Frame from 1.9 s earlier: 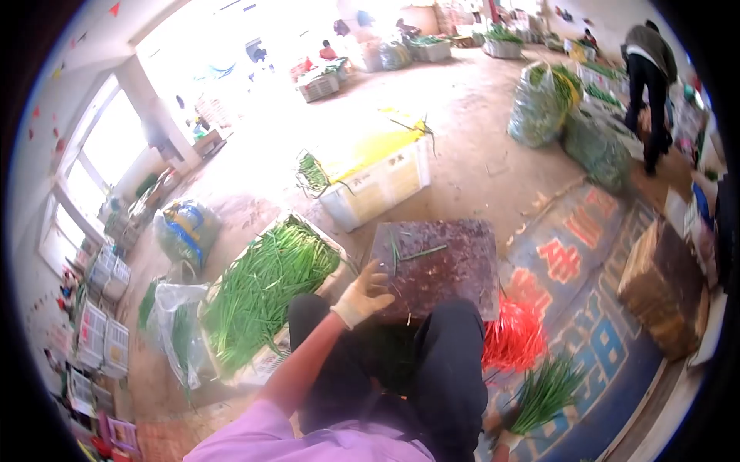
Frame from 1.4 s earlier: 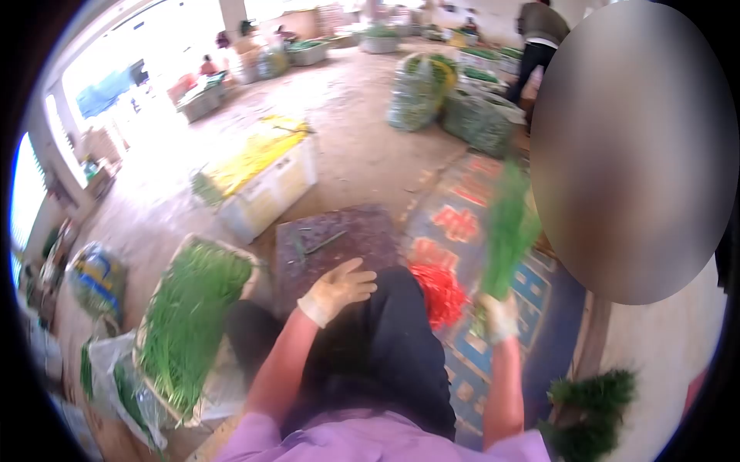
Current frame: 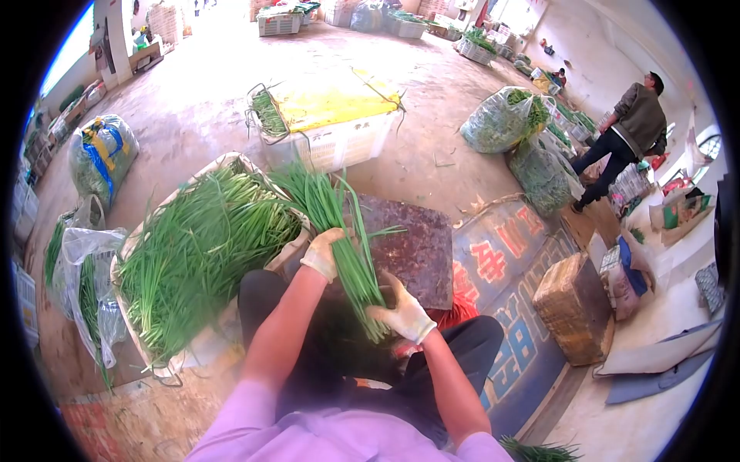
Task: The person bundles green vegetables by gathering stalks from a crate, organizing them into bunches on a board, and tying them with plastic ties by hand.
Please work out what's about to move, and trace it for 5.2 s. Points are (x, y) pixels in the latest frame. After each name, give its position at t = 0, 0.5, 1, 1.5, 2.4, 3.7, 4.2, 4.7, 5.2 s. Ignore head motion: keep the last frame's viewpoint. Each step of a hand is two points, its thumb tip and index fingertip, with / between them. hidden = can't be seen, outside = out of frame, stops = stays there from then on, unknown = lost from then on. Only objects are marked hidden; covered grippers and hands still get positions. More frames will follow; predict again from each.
bunch of green stalks: (343, 243) (337, 252) (346, 253) (325, 244) (322, 251) (379, 220) (400, 265) (414, 267) (418, 266)
left hand: (341, 233)/(350, 221) (334, 234)/(337, 233) (346, 237)/(350, 232) (309, 210)/(311, 208) (297, 202)/(309, 211) (397, 215)/(391, 221) (382, 301)/(376, 303) (366, 311)/(364, 309) (393, 321)/(396, 327)
right hand: (368, 312)/(384, 275) (390, 287)/(390, 277) (389, 293)/(395, 282) (431, 315)/(429, 312) (415, 312)/(413, 306) (386, 311)/(393, 287) (388, 310)/(384, 313) (395, 304)/(390, 306) (404, 303)/(400, 305)

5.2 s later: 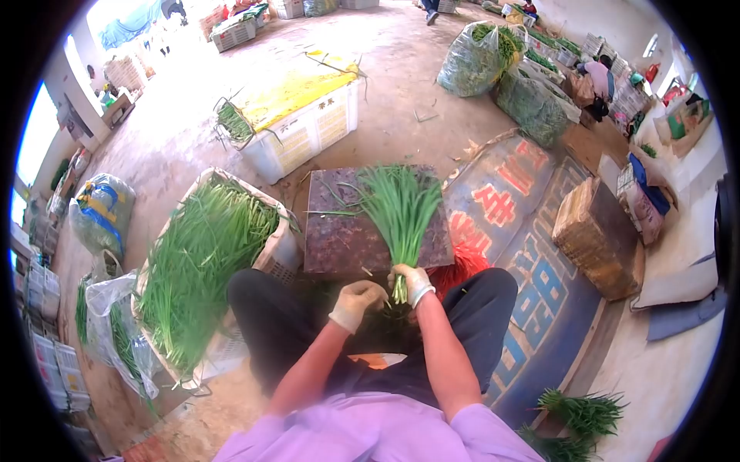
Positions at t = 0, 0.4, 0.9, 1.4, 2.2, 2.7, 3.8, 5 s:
bunch of green stalks: (401, 225) (347, 255) (376, 234) (377, 235) (372, 236) (375, 234) (379, 233) (377, 223)
left hand: (378, 289)/(383, 295) (371, 275)/(376, 283) (344, 228)/(346, 221) (286, 215)/(257, 220) (336, 213)/(334, 210) (288, 208)/(289, 207) (367, 185)/(362, 185) (331, 152)/(329, 153)
right hand: (395, 267)/(393, 271) (368, 306)/(371, 308) (395, 310)/(386, 300) (393, 310)/(386, 297) (389, 309)/(387, 300) (391, 307)/(393, 296) (389, 306)/(387, 294) (386, 296)/(385, 278)

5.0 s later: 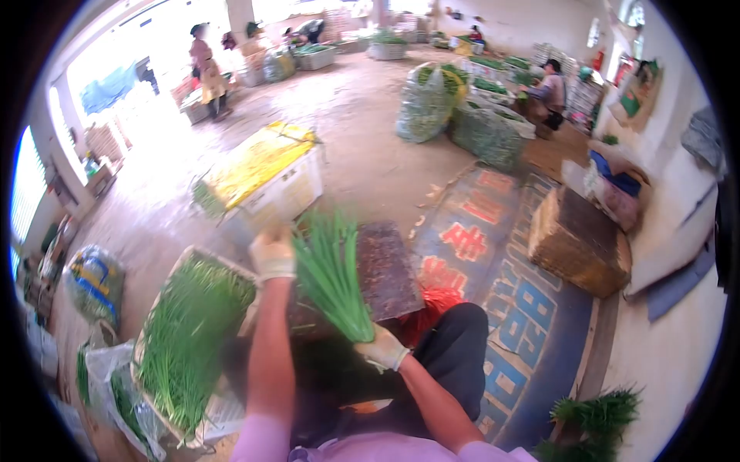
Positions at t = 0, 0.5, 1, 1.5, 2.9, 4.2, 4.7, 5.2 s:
bunch of green stalks: (338, 283) (366, 283) (381, 279) (342, 356) (299, 305) (283, 299) (279, 291) (350, 261)
red plastic tie: hidden hidden hidden hidden hidden (453, 233) (364, 295) (375, 295)
left hand: (284, 228)/(283, 228) (220, 237)/(224, 233) (295, 317)/(274, 301) (311, 322)/(315, 308) (318, 311)/(316, 308) (300, 304)/(299, 301) (302, 302)/(297, 298) (362, 286)/(332, 274)
right hand: (356, 347)/(354, 331) (369, 334)/(372, 323) (375, 328)/(378, 324) (352, 374)/(355, 367) (391, 336)/(396, 321) (443, 240)/(445, 240) (386, 288)/(387, 289) (387, 292)/(390, 288)

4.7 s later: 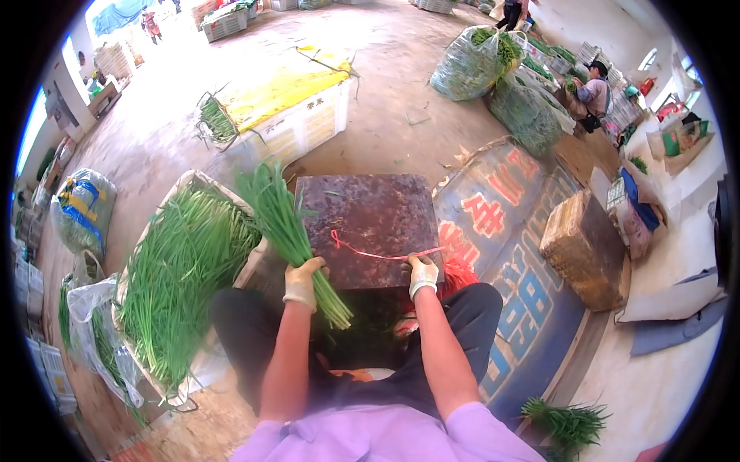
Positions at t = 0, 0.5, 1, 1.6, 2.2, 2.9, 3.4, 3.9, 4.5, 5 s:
bunch of green stalks: (291, 240) (376, 215) (376, 222) stops
bunch of green stalks: hidden hidden hidden hidden hidden (135, 309) (161, 307) (132, 304) (157, 353) (112, 242)
left hand: (319, 259)/(313, 252) (385, 247)/(354, 228) (154, 298)/(148, 291) (158, 342)/(147, 333) (210, 331)/(206, 316) (145, 350)/(135, 340) (179, 368)/(166, 346) (133, 353)/(123, 336) (198, 396)/(188, 381) (201, 379)/(151, 294)
right hand: (410, 253)/(410, 254) (410, 257)/(414, 255) (436, 243)/(453, 241) (153, 355)/(134, 344) (163, 361)/(143, 344) (273, 310)/(262, 293) (257, 324)/(246, 307) (252, 326)/(243, 314) (159, 372)/(157, 368) (88, 281)/(84, 262)

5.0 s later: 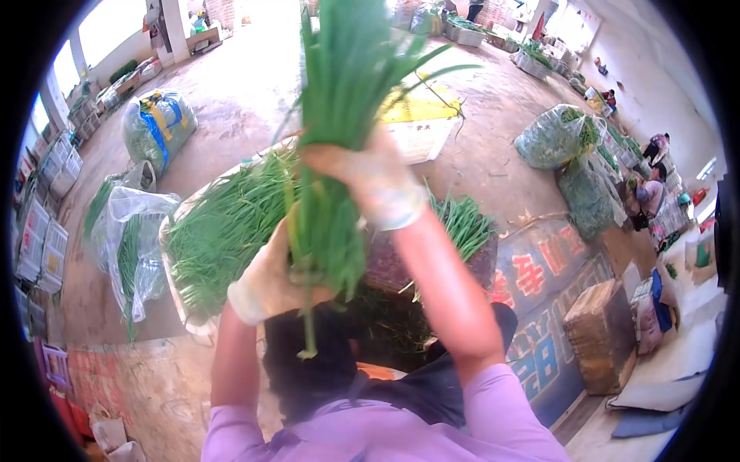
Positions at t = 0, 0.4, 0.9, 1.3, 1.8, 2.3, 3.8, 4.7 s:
bunch of green stalks: (335, 144) (404, 201) (412, 185) (440, 197) (512, 226) (399, 178) (256, 229) (272, 226)
left hand: (329, 297)/(309, 208) (411, 261)/(394, 215) (406, 243)/(377, 200) (397, 291)/(383, 261) (370, 325)/(363, 317) (376, 241)/(377, 215) (260, 221)/(255, 195) (268, 215)/(263, 190)
right hand: (310, 155)/(306, 139) (393, 239)/(400, 211) (399, 192)/(391, 194) (442, 193)/(428, 209) (535, 169)/(525, 178) (386, 211)/(387, 197) (362, 291)/(365, 261) (363, 296)/(362, 289)

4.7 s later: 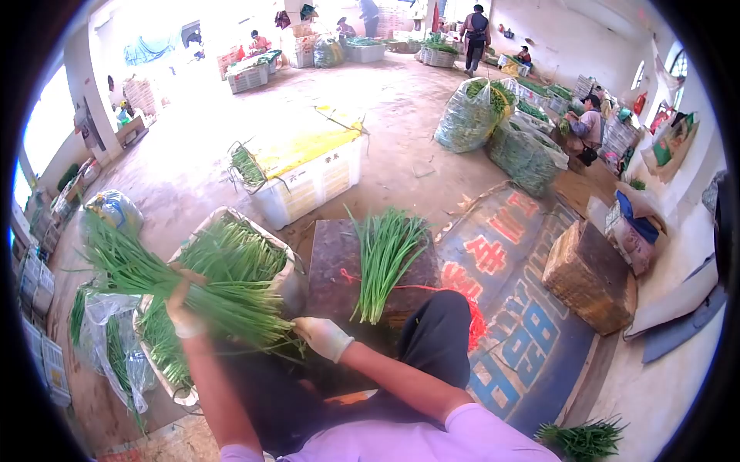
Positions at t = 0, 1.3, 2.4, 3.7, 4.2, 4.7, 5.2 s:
bunch of green stalks: (191, 291) (196, 289) (193, 294) (205, 297) (195, 302) (208, 297) (214, 303)
left hand: (183, 283)/(178, 265) (188, 272)/(179, 264) (171, 278)/(176, 275) (181, 277)/(179, 273) (167, 282)/(173, 280) (199, 289)/(194, 265) (195, 299)/(189, 271)
right hand: (296, 330)/(294, 324) (280, 321)/(281, 314) (288, 321)/(289, 319) (328, 287)/(325, 280) (320, 328)/(319, 319) (288, 318)/(279, 304) (282, 337)/(271, 325)

